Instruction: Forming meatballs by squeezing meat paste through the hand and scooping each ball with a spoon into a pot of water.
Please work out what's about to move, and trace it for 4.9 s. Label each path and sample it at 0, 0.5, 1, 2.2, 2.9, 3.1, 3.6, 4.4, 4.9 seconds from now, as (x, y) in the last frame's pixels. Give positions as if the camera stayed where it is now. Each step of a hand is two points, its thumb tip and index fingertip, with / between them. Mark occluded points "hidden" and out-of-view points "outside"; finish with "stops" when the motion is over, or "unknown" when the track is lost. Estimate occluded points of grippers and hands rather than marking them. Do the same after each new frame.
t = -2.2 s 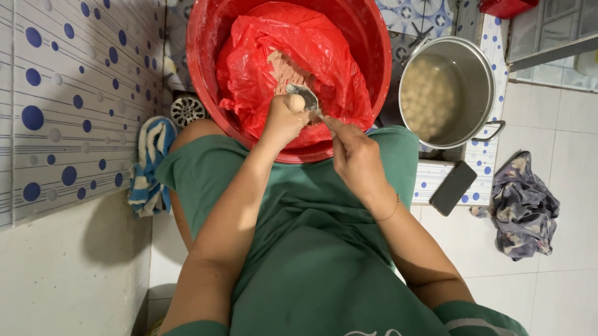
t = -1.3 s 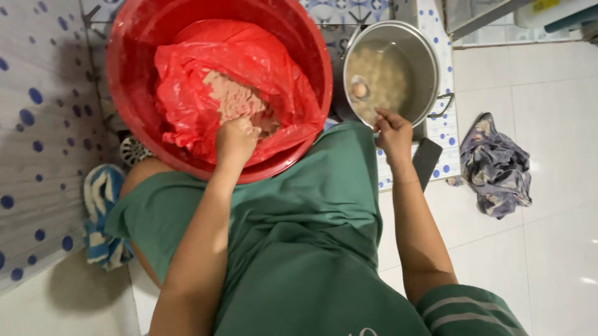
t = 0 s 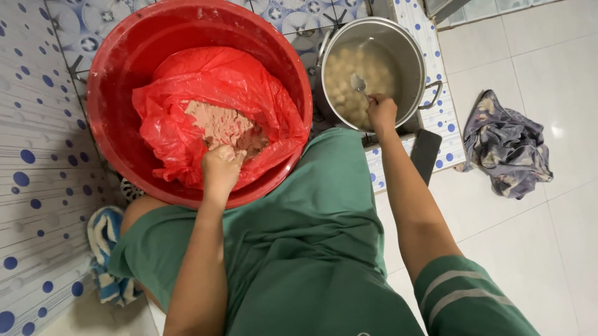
metal spoon: (363, 91) (375, 93) (365, 106) (242, 174) (230, 179) (233, 169) (225, 185) (258, 138) (280, 123)
handful of meat paste: hidden hidden hidden (209, 166) (211, 154) stops
left hand: (240, 152)/(235, 161) (241, 150)/(232, 159) (238, 146)/(230, 155) (195, 133)/(193, 153) (176, 135)/(207, 140) (176, 137)/(208, 135) (173, 139)/(207, 135) (204, 135)/(206, 136) (237, 147)/(227, 145)
right hand: (374, 101)/(369, 96) (386, 111)/(385, 100) (378, 118)/(373, 112) (262, 186)/(252, 182) (255, 198)/(243, 185) (261, 193)/(244, 181) (260, 200)/(241, 190) (284, 158)/(269, 147) (297, 141)/(289, 132)

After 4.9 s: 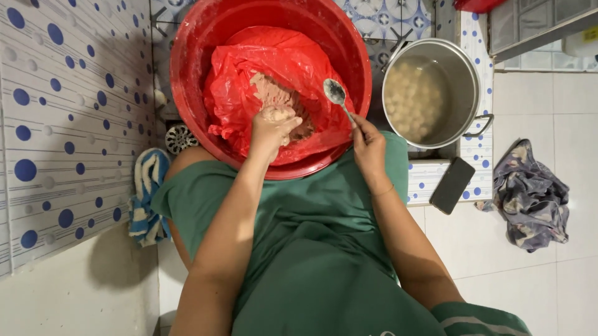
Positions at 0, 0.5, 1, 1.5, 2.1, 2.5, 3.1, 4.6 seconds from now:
metal spoon: (343, 105) (341, 106) (341, 106) (340, 107) (340, 107) (340, 107) (341, 107) (316, 113)
left hand: (300, 117)/(290, 113) (304, 118)/(290, 115) (303, 118)/(299, 116) (301, 128)/(294, 129) (301, 116)/(299, 120) (304, 129)/(297, 128) (302, 116)/(296, 126) (308, 127)/(297, 130)
right hand: (354, 126)/(349, 116) (352, 126)/(347, 115) (352, 126)/(347, 115) (351, 126)/(346, 115) (351, 126)/(347, 115) (351, 126)/(346, 116) (351, 126)/(347, 115) (336, 135)/(327, 124)

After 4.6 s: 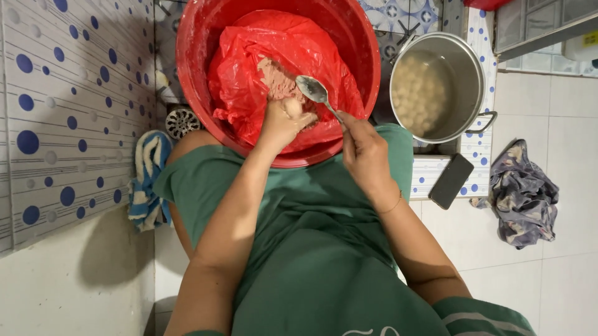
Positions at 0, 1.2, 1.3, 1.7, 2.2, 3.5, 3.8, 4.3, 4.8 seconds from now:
metal spoon: (326, 103) (322, 106) (319, 110) (313, 122) (379, 105) (354, 76) (358, 70) stops
meatball: (292, 106) (294, 107) (293, 106) (297, 112) (371, 91) hidden hidden hidden hidden
left hand: (314, 117)/(302, 119) (322, 116)/(307, 121) (322, 116)/(308, 117) (299, 114)/(297, 116) (296, 121)/(292, 120) (294, 119)/(288, 110) (288, 86)/(285, 76) (272, 86)/(271, 84) (272, 93)/(268, 96)
right hand: (346, 126)/(337, 115) (341, 129)/(331, 118) (338, 131)/(328, 120) (331, 139)/(322, 132) (394, 122)/(389, 120) (365, 96)/(360, 87) (368, 90)/(362, 81) stops

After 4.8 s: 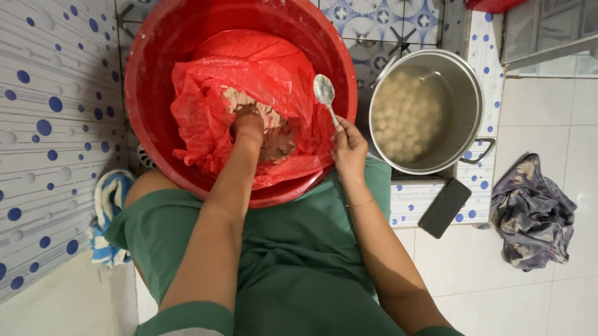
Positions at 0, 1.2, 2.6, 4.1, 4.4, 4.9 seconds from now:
handful of meat paste: hidden (249, 142) (257, 152) (262, 163) stops
left hand: (253, 117)/(250, 119) (250, 115)/(246, 112) (256, 120)/(260, 132) (281, 143)/(268, 145) (286, 141)/(267, 143) (285, 151)/(276, 135)

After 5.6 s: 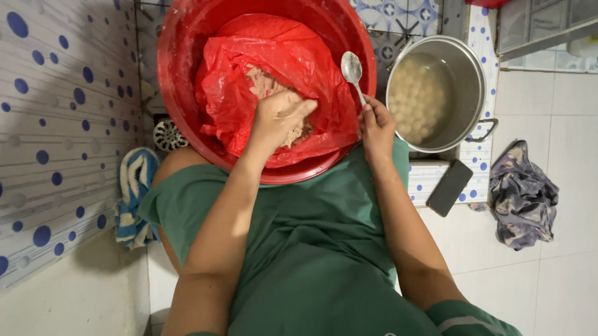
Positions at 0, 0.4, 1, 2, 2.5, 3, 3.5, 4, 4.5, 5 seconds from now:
metal spoon: (357, 85) (326, 101) (314, 111) (408, 109) (435, 92) (422, 109) (425, 108) (426, 105) (414, 86) (403, 83)
meatball: (290, 103) (291, 100) (293, 101) (400, 92) hidden hidden hidden hidden hidden hidden
left hand: (310, 104)/(303, 108) (317, 112)/(303, 105) (310, 108)/(299, 114) (297, 117)/(291, 117) (297, 124)/(285, 115) (273, 130)/(268, 131) (297, 114)/(298, 116) (313, 103)/(298, 107) (312, 110)/(304, 107) (311, 97)/(302, 110)
right hand: (369, 106)/(362, 96) (348, 127)/(338, 113) (333, 133)/(322, 119) (421, 122)/(414, 120) (438, 106)/(437, 100) (431, 118)/(427, 114) (433, 125)/(429, 118) (424, 115)/(423, 112) (411, 109)/(412, 98) (403, 107)/(403, 95)

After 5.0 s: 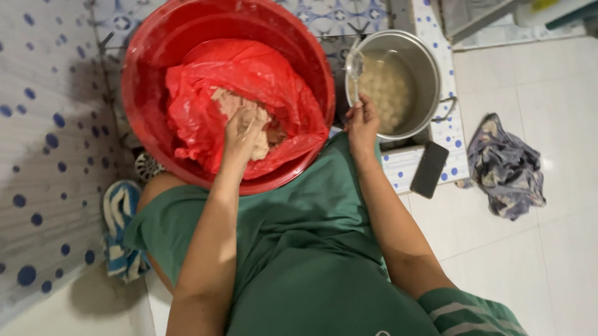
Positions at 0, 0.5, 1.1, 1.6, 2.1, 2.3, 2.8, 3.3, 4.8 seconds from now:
metal spoon: (356, 82) (356, 83) (356, 83) (354, 84) (354, 85) (353, 84) (353, 84) (335, 90) (278, 134)
meatball: hidden hidden hidden (247, 124) (248, 123) (248, 122) (244, 124) hidden (263, 126)
handful of meat paste: (257, 142) (244, 139) (253, 142) (260, 150) (257, 147) (258, 149) (259, 147) (256, 144) hidden
left hand: (265, 108)/(260, 121) (258, 117)/(250, 111) (247, 111)/(250, 121) (273, 130)/(262, 128) (266, 118)/(261, 128) (276, 128)/(264, 116) (271, 128)/(258, 135) (267, 115)/(261, 115) (271, 130)/(261, 125)
right hand: (361, 104)/(359, 93) (360, 104)/(359, 94) (361, 104)/(358, 94) (360, 104)/(358, 95) (359, 104)/(357, 95) (359, 104)/(356, 95) (359, 104)/(356, 95) (346, 115)/(342, 103) (298, 146)/(290, 143)

